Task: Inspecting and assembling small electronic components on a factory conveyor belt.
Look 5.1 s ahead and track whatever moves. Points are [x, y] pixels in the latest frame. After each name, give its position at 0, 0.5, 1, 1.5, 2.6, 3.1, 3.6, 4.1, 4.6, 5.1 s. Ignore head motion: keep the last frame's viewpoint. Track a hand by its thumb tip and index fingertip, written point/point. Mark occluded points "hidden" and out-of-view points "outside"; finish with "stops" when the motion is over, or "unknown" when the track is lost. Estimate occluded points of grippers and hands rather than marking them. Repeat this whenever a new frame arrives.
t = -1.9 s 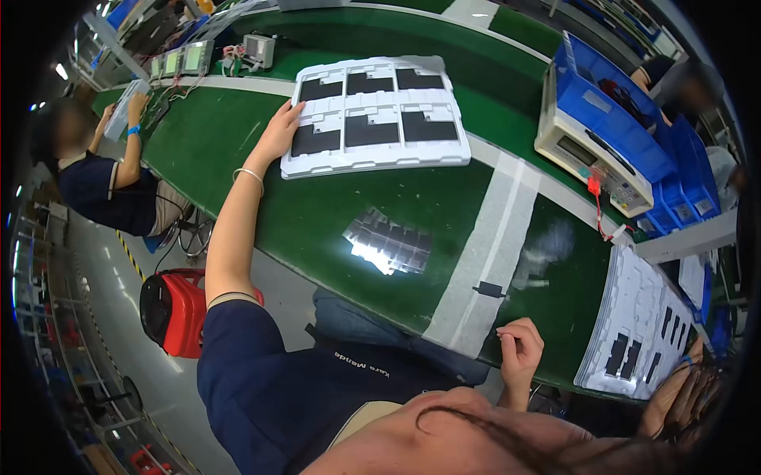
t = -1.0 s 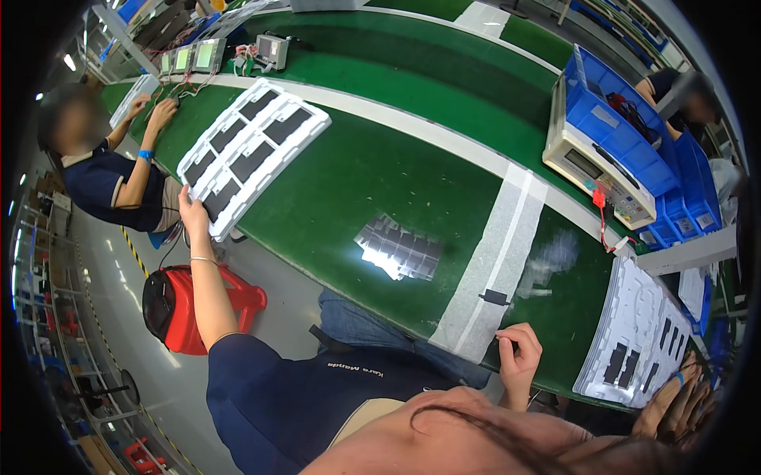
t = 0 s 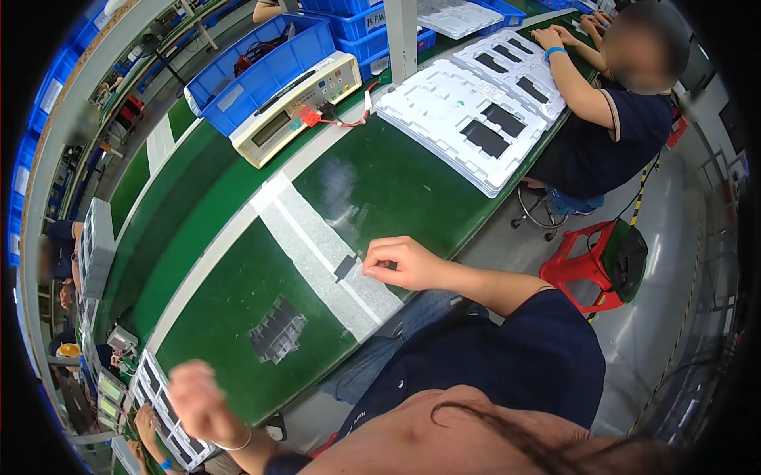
clear sheet of black stickers: [278, 332] [278, 332] [278, 332] [280, 322] [305, 368] [274, 349] [266, 314] [273, 302] [269, 289] [267, 261]
small black sticker strip: [345, 267] [345, 267] [345, 267] [345, 267] [375, 312] [280, 302] [261, 278] [266, 270] hidden hidden
left hand: [201, 407]/[198, 406] outside [352, 402]/[358, 412] [285, 345]/[249, 318] [301, 382]/[297, 369] [270, 363]/[262, 356] [264, 330]/[257, 323] [272, 310]/[267, 300] [259, 315]/[257, 299] [265, 336]/[251, 324]
right hand: [366, 278]/[368, 276] [472, 177]/[478, 155] [476, 178]/[485, 157] [354, 304]/[333, 274] [384, 304]/[380, 306] [283, 291]/[279, 294] [273, 285]/[259, 270] [279, 277]/[275, 257] [273, 269]/[270, 266] [275, 247]/[275, 246]

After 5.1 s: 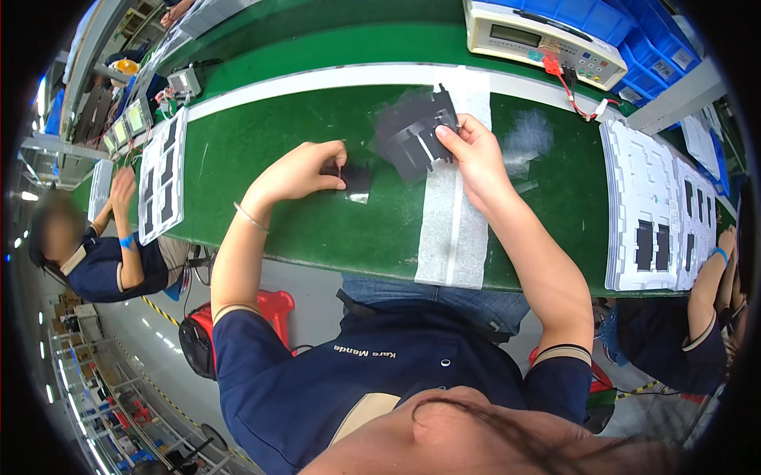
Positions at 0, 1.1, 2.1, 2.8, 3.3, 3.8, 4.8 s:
clear sheet of black stickers: [416, 133] [418, 135] [653, 194] [706, 85] hidden hidden hidden
smaller clear sheet of black stickers: [348, 180] [421, 130] [669, 203] hidden hidden hidden hidden
blue bin labelled 15PLUS: hidden [677, 38] [677, 38] hidden hidden hidden [648, 38]
blue bin labelled 15PM: hidden [657, 52] [657, 52] [657, 52] [663, 42] hidden [733, 246]
left hand: [339, 187]/[339, 165] [404, 168]/[427, 144] [629, 29]/[642, 16] unknown
right hand: [437, 130]/[436, 129] [437, 128]/[428, 124] [663, 212]/[660, 201] unknown

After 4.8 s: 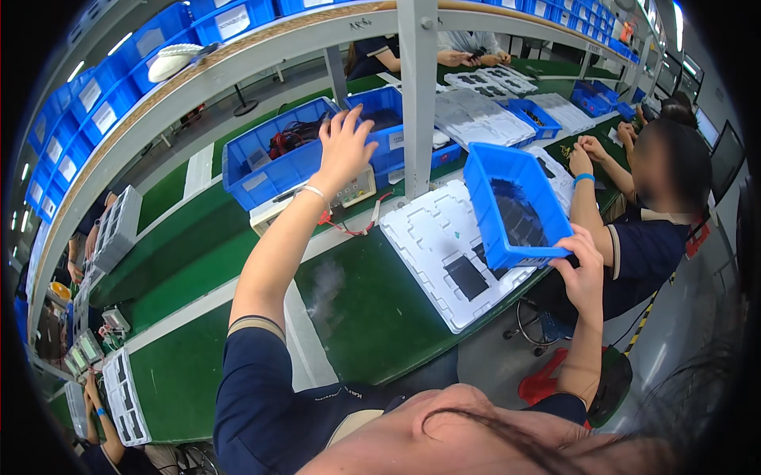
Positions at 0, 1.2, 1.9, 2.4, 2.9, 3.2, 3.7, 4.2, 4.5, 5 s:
left hand: [371, 148]/[370, 126] [341, 390]/[342, 387] [352, 386]/[351, 382] [350, 384]/[350, 380] [349, 379]/[354, 377] [346, 378]/[350, 375] [338, 388]/[338, 386] [323, 387]/[325, 379] [312, 382]/[315, 380] [336, 389]/[336, 383]
right hand: [555, 259]/[561, 249] [104, 35]/[103, 13] [105, 34]/[108, 6] [107, 45]/[107, 11] [110, 39]/[115, 6] [103, 48]/[110, 13] [103, 247]/[97, 250] outside/[275, 441] outside/[324, 454] [403, 351]/[398, 344]

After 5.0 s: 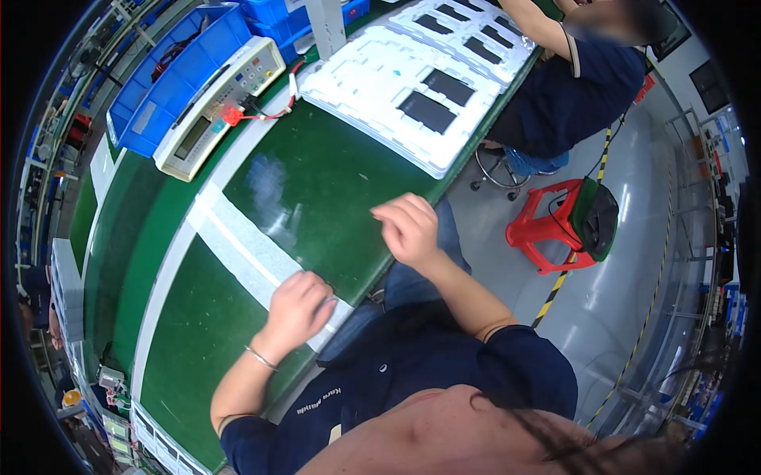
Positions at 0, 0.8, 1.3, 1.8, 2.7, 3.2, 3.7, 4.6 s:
left hand: [331, 305]/[328, 297] [327, 298]/[326, 293] [324, 304]/[321, 298] [325, 301]/[321, 295] [341, 287]/[334, 282] [342, 294]/[340, 288] [332, 299]/[331, 290] [333, 298]/[332, 290]
right hand: [385, 225]/[377, 219] [384, 258]/[370, 260] [376, 268]/[367, 266] [375, 268]/[368, 268] [379, 213]/[349, 214] outside [286, 4]/outside outside

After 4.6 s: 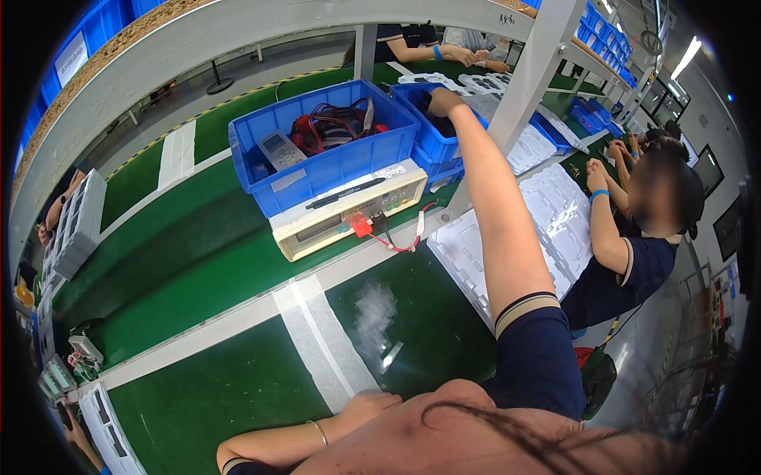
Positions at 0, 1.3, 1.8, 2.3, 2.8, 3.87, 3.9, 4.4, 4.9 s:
bunch of clear sheets with black stickers: [428, 107] [447, 70] [371, 306] [370, 332] [362, 331] [362, 317] [361, 319] [355, 331] [362, 336]
left hand: [395, 420]/[395, 413] [402, 417]/[404, 411] [377, 369]/[348, 322] [363, 351]/[347, 327] [344, 347]/[330, 330] [343, 344]/[315, 311] [340, 343]/[314, 311] [332, 338]/[311, 309] [353, 350]/[327, 323]
right hand: [429, 113]/[430, 100] [446, 57]/[450, 49] [381, 292]/[384, 269] [386, 309]/[388, 304] [381, 317]/[378, 304] [400, 298]/[398, 290] [399, 300]/[396, 292] [371, 319]/[373, 305] [350, 337]/[355, 301]

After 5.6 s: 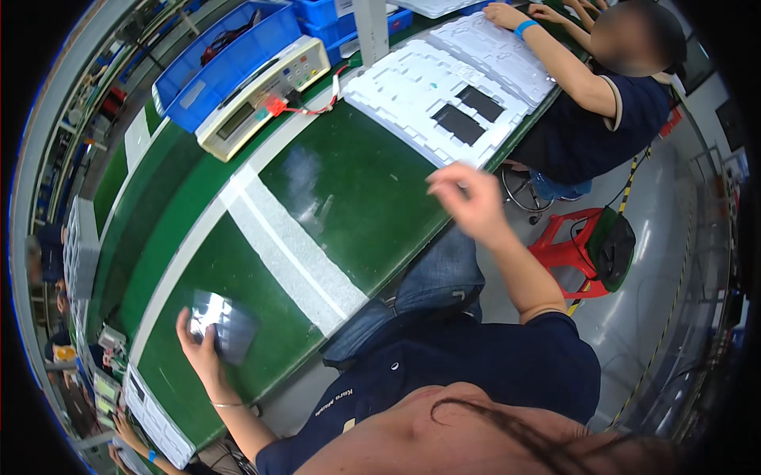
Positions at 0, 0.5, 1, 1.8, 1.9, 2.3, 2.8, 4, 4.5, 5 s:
white tray with two black batteries: [435, 104] [435, 104] [437, 129] [431, 127] [416, 131] [403, 138] [393, 143] [178, 251] [190, 239] [184, 250]
left hand: [213, 327]/[187, 308] [217, 329]/[211, 318] [421, 396]/[442, 452] [428, 218]/[442, 159] [385, 180]/[377, 141] [344, 158]/[330, 134] [349, 167]/[337, 161] [154, 304]/[159, 293] [172, 282]/[168, 278] [249, 326]/[222, 309]
right hand: [440, 185]/[439, 176] [515, 106]/[519, 110] [505, 152]/[512, 151] [511, 144]/[506, 136] [499, 143]/[495, 132] [479, 155]/[484, 135] [484, 167]/[488, 144] [336, 259]/[328, 257] [314, 320]/[299, 323] [323, 280]/[299, 279]

